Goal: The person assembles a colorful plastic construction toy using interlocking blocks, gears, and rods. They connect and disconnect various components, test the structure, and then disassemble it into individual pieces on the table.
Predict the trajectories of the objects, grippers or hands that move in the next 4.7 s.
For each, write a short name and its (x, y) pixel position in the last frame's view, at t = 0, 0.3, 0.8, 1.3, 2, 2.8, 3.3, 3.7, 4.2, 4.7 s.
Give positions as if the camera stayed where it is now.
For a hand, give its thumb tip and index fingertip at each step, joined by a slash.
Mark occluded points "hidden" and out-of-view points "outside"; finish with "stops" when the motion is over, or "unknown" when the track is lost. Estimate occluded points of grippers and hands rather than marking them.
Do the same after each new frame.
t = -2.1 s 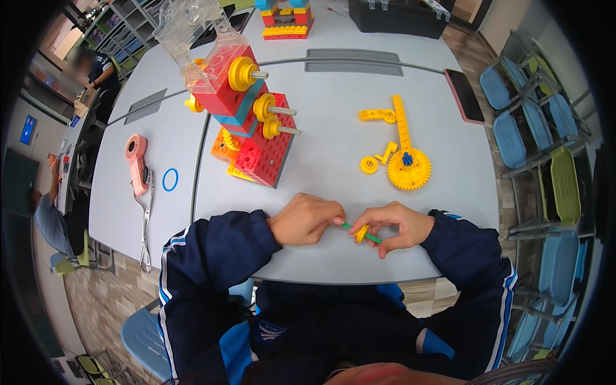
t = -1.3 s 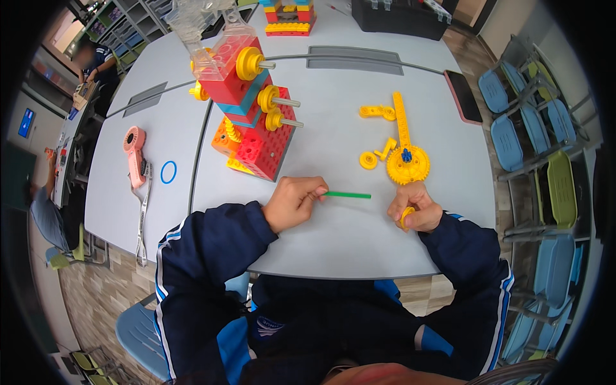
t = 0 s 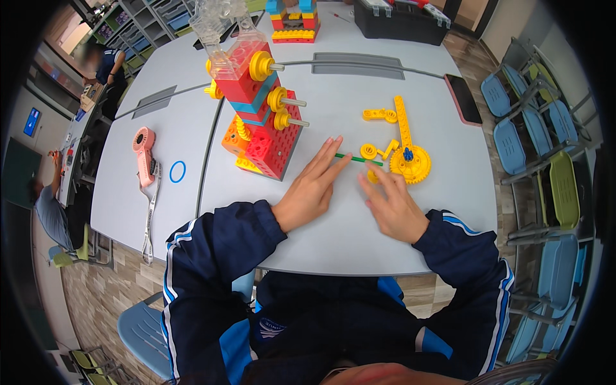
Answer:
red and blue block tower: (255, 111) (255, 111) (255, 111) (257, 107) (291, 128) (285, 131) stops
green rod: (358, 159) (351, 157) (343, 141) (350, 120) (336, 113) stops
small yellow pulley wheel: (372, 176) (374, 131) stops
small yellow pulley wheel: (369, 151) (369, 151) (369, 151) (380, 131) hidden hidden hidden hidden hidden hidden
small yellow crank piece: (389, 149) (389, 149) (389, 149) (393, 135) hidden hidden hidden hidden hidden hidden
large yellow gear: (410, 166) (410, 166) (410, 166) (409, 150) stops
long yellow beam: (402, 121) (402, 121) (402, 121) (404, 111) (397, 102) stops
blue axle pin: (408, 154) (408, 154) (408, 154) (406, 136) stops
yellow stepped pulley wheel: (277, 99) (277, 99) (277, 99) (265, 119) (314, 133) (306, 135) (328, 148) (328, 150) (328, 155) (332, 157)
small yellow pulley wheel: (281, 119) (281, 119) (281, 119) (272, 133) (312, 149) stops
gray axle rod: (298, 122) (298, 122) (298, 122) (282, 148) (326, 162) (327, 158) hidden hidden hidden hidden
gray axle rod: (294, 102) (294, 102) (294, 102) (273, 133) (328, 146) (329, 141) (317, 136) (308, 132) (309, 137) (313, 138)
yellow crank handle with wheel: (213, 90) (213, 90) (213, 90) (226, 92) (246, 96) (240, 102) (238, 102) (237, 103) (239, 105) (242, 104)
left hand: (328, 182)/(351, 158) (329, 196)/(356, 188) (283, 157)/(235, 128) (271, 165)/(256, 118) (301, 180)/(285, 135) (299, 186)/(282, 142) unknown
right hand: (371, 204)/(362, 178) (353, 220)/(341, 200) (334, 183)/(333, 165) (333, 156)/(334, 134) (326, 184)/(343, 133) (322, 155)/(308, 123) (342, 155)/(322, 145) (339, 160)/(317, 144) (338, 163)/(318, 145) (341, 162)/(322, 149)

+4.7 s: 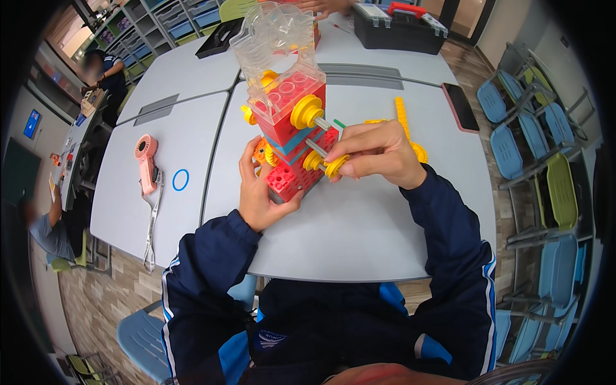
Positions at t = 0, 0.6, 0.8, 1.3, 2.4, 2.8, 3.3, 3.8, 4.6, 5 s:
yellow stepped pulley wheel: (337, 166) (331, 169) (330, 168) (380, 158) (392, 125) stops
small yellow pulley wheel: (313, 161) (308, 163) (309, 161) (312, 158) (312, 160) (312, 161) (312, 161) (312, 163) (327, 173) (328, 173)
gray axle rod: hidden hidden hidden (326, 169) (326, 169) (326, 169) (325, 168) (324, 170) (314, 162) (314, 162)
right hand: (345, 170)/(327, 159) (329, 156)/(306, 155) (330, 156)/(298, 148) (363, 169)/(349, 149) (331, 192)/(312, 143) (323, 199)/(293, 166) (332, 184)/(307, 152) (329, 188)/(308, 155) (336, 181)/(319, 155) (338, 182)/(322, 162)

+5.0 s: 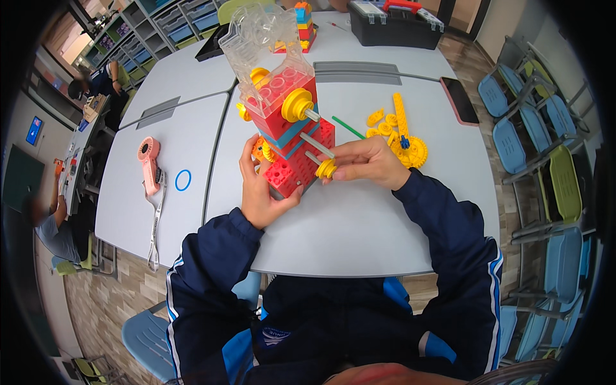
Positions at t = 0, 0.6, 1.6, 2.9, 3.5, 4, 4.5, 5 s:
red and blue block tower: (291, 137) (292, 137) (291, 136) (309, 136) (306, 133) (305, 134) (299, 135) (296, 138)
small yellow pulley wheel: (326, 168) (329, 171) (330, 172) (333, 177) (351, 186) (374, 211) hidden hidden
gray axle rod: (313, 158) (315, 159) (316, 161) (320, 164) (325, 166) (337, 194) (338, 197) (347, 167)
gray axle rod: (318, 145) (320, 146) (321, 145) (338, 147) (337, 144) (336, 147) (329, 148) (321, 153)
yellow crank handle with wheel: (244, 111) (246, 109) (246, 109) (268, 105) (264, 102) (262, 106) (253, 107) (247, 106)
right hand: (337, 177)/(320, 158) (339, 181)/(322, 161) (342, 180)/(323, 160) (345, 187)/(333, 166) (356, 193)/(342, 186) (378, 222)/(372, 217) (355, 198)/(349, 203) (360, 173)/(356, 175)

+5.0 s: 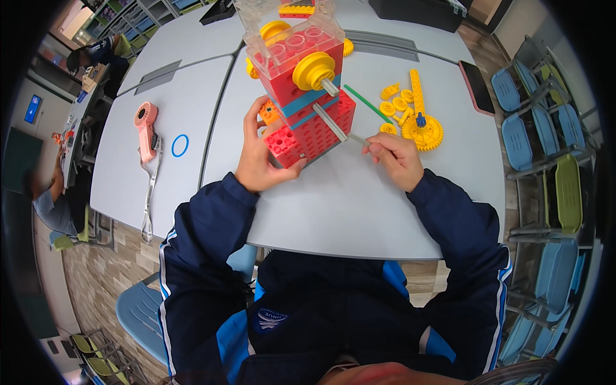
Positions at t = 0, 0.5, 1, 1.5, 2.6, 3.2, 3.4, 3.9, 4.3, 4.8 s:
red and blue block tower: (304, 104) (300, 108) (302, 109) (310, 100) (352, 76) (351, 78) (351, 80) (344, 79) (346, 79) (349, 81)
gray axle rod: (330, 122) (313, 132) (322, 130) (347, 111) hidden hidden hidden hidden hidden hidden
small blue connector: hidden hidden hidden hidden (338, 62) (335, 66) (330, 67) (321, 64) (323, 66) (328, 70)
yellow crank handle with wheel: (252, 67) (255, 67) (258, 68) (261, 68) (338, 36) (338, 43) (335, 45) (323, 42) (322, 41) (324, 37)
left hand: (303, 166)/(299, 121) (294, 167)/(291, 117) (297, 161)/(290, 113) (314, 166)/(288, 112) (299, 154)/(281, 117) (328, 160)/(292, 108) (328, 159)/(292, 113) (327, 155)/(290, 110) (329, 158)/(292, 106) (331, 164)/(290, 106)
right hand: (371, 147)/(366, 149) (372, 141)/(366, 135) (376, 141)/(362, 133) (335, 188)/(333, 154) (363, 144)/(368, 119) (352, 149)/(363, 117) (352, 148)/(361, 116) (348, 147)/(359, 122) (347, 149)/(363, 113) (356, 106)/(404, 46)

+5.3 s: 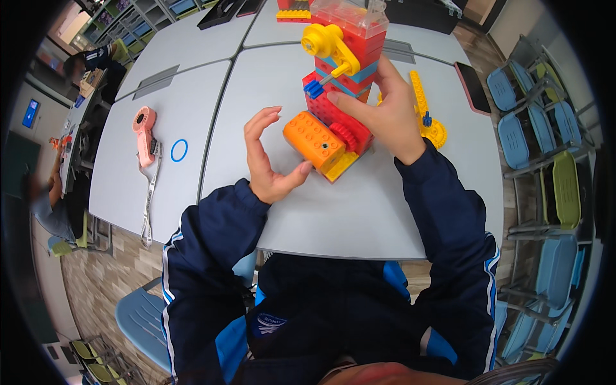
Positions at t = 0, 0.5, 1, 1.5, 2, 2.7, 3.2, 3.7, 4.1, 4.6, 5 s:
red and blue block tower: (346, 82) (334, 83) stops
large yellow gear: (434, 134) (434, 134) (434, 134) (434, 134) (434, 134) (434, 134) (421, 128) (453, 139) (432, 177) (371, 203) (359, 228)
long yellow beam: (419, 92) (419, 92) (419, 92) (419, 92) (419, 92) (419, 92) (419, 92) (430, 79) (399, 155) (336, 160) (332, 190)
blue axle pin: (427, 119) (427, 119) (427, 119) (427, 119) (427, 119) (427, 119) (433, 115) (461, 132) (439, 156) (397, 201) (391, 232)
gray axle rod: (325, 80) (309, 96) (368, 187) (387, 220) (413, 164) (406, 154) stops
small blue connector: (314, 90) (285, 123) (323, 157) (354, 187) (377, 210) (391, 158) hidden hidden hidden (390, 155) (390, 155)
yellow crank handle with wheel: (329, 46) (313, 58) (321, 56) stops
left hand: (314, 161)/(275, 112) (302, 112)/(298, 110) (331, 201)/(346, 204) (362, 223)/(376, 220) (362, 218)/(395, 209) (376, 178)/(400, 158) (387, 179)/(412, 155) (405, 185)/(407, 144) (412, 213)/(409, 146) (389, 215)/(388, 190) (381, 233)/(379, 219)
right hand: (333, 97)/(349, 53) (331, 102)/(345, 69) (374, 161)/(412, 139) (379, 236)/(387, 225) (418, 175)/(416, 168) (421, 172)/(416, 154) (430, 122)/(438, 112) (465, 130)/(456, 120) (447, 161)/(431, 145) (391, 210)/(390, 198) (381, 235)/(381, 223)

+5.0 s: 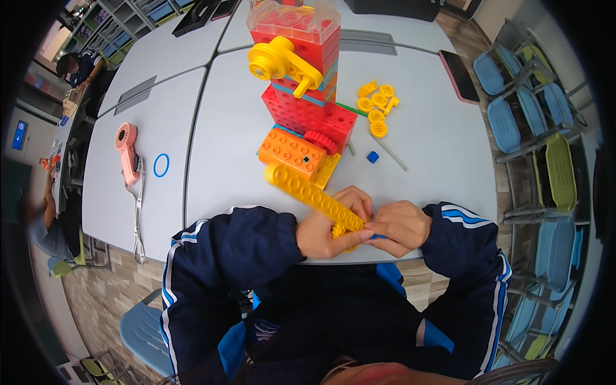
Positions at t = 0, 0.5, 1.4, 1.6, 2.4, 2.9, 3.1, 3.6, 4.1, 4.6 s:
red and blue block tower: (306, 89) (306, 89) (306, 89) (306, 89) (306, 89) (306, 89) (306, 89) (306, 89) (291, 89) (287, 100)
large yellow gear: (345, 234) (347, 237) hidden hidden (406, 156) (369, 136) (368, 135) (363, 148) stops
long yellow beam: (314, 197) (312, 173) (299, 233) (305, 233) (415, 203) (420, 195) (421, 193) (411, 180) (392, 157) hidden
blue axle pin: (377, 236) (436, 173) (409, 118) (409, 118) (409, 118) (409, 118) (409, 118) hidden hidden hidden
yellow crank handle with wheel: (283, 63) (283, 63) (283, 63) (283, 63) (283, 63) (283, 63) (283, 63) (283, 63) (297, 57) (278, 50)
left hand: (368, 236)/(364, 223) (354, 228)/(347, 224) (358, 203)/(353, 185) (354, 200)/(349, 182) (404, 176)/(419, 165) (393, 162)/(404, 140) (399, 170)/(413, 144) (227, 46)/outside (290, 85)/(288, 51) (299, 90)/(263, 92)
right hand: (368, 238)/(367, 227) (435, 180)/(447, 169) (342, 265)/(329, 264) (329, 263)/(318, 258) (401, 147)/(396, 133) (404, 163)/(400, 134) (401, 177)/(393, 136) (343, 138)/(358, 133) (327, 61)/(325, 78) (306, 55)/(303, 46)

